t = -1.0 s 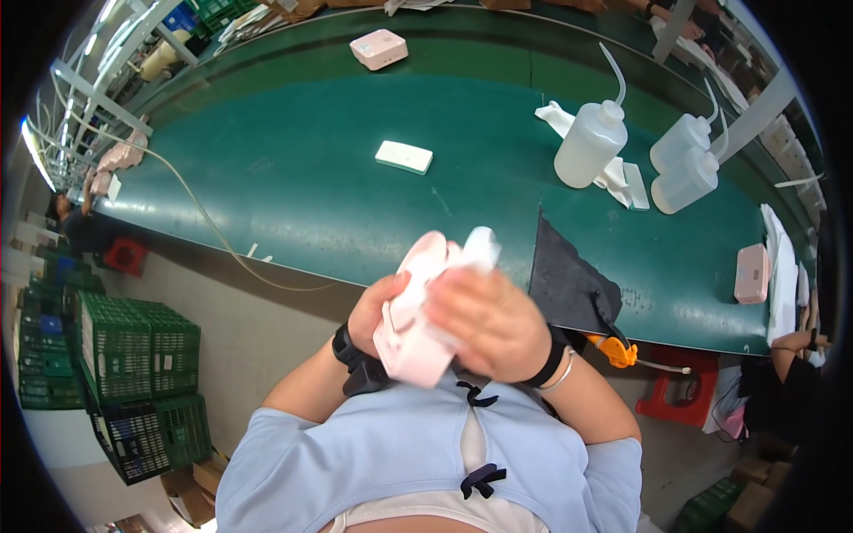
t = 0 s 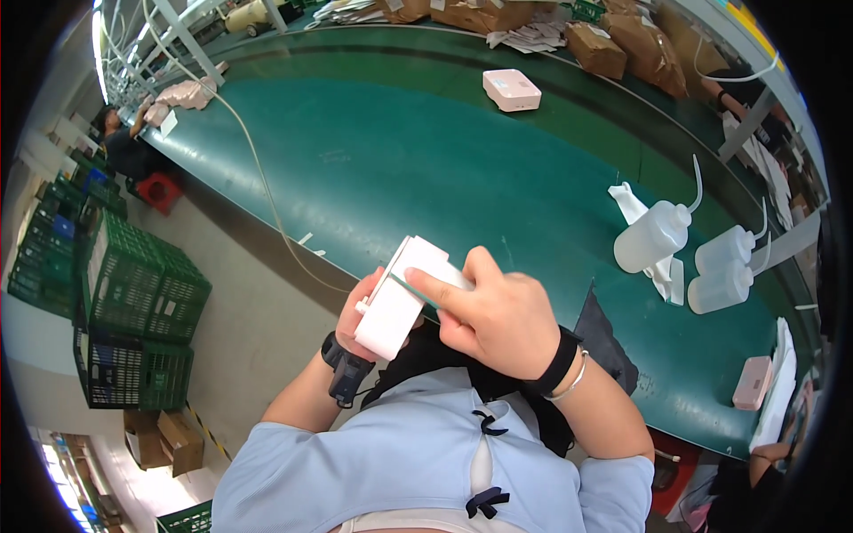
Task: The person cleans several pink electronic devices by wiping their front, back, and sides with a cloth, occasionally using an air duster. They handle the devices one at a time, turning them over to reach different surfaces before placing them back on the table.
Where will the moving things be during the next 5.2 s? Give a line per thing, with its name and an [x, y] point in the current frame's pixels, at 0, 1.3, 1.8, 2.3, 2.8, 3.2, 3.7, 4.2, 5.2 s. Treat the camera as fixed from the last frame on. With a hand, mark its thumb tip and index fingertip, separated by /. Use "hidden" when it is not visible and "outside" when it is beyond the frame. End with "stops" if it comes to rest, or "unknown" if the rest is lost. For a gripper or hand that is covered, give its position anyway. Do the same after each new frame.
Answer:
pink electronic device: [397, 298] [374, 310] [353, 299] [359, 288] [361, 274] [399, 279] [361, 284] [298, 301] [447, 314]
pink electronic device: [510, 89] [548, 108] [452, 135] [431, 146] stops
white wiping cloth: hidden hidden [457, 168] [445, 177] [557, 419] [587, 456] [610, 441] [599, 443] [573, 447]
small white rectangular block: [437, 280] [516, 245] stops
orange air duster gun: hidden hidden hidden hidden hidden [618, 425] [647, 443] [557, 410] [618, 426]
left hand: [375, 269]/[419, 272] [342, 282]/[378, 275] [329, 260]/[368, 240] [333, 276]/[378, 270] [379, 270]/[420, 259] [431, 283]/[468, 268] [346, 277]/[393, 266] [318, 293]/[347, 268] [393, 257]/[505, 279]
right hand: [462, 291]/[430, 246] [540, 127]/[573, 107] [462, 125]/[443, 130] [421, 137]/[414, 159] [556, 400]/[549, 391] [605, 428]/[609, 420] [641, 440]/[653, 418] [542, 414]/[546, 377] [572, 449]/[581, 444]

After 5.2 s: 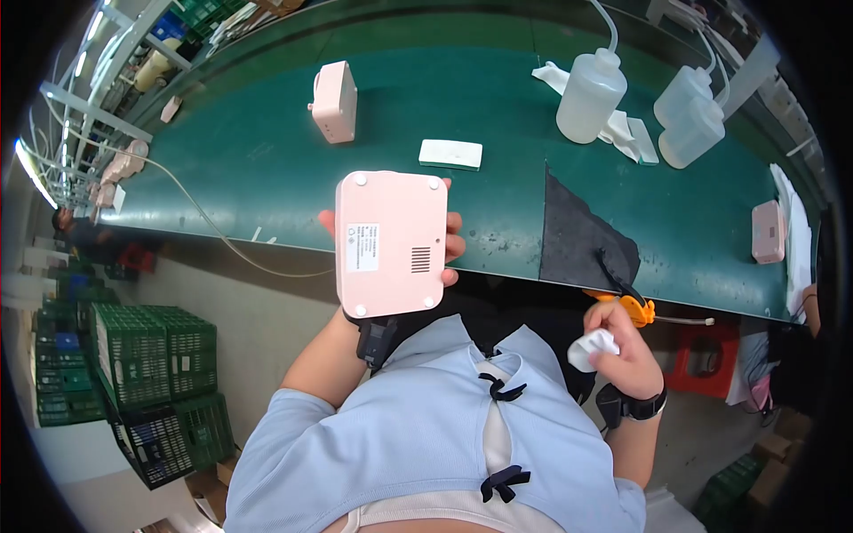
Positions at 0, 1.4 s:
pink electronic device: [391, 243] [407, 224]
white wiping cloth: [592, 349] [460, 258]
left hand: [319, 208]/[437, 186] [326, 201]/[424, 157]
right hand: [591, 352]/[599, 343] [455, 297]/[429, 273]

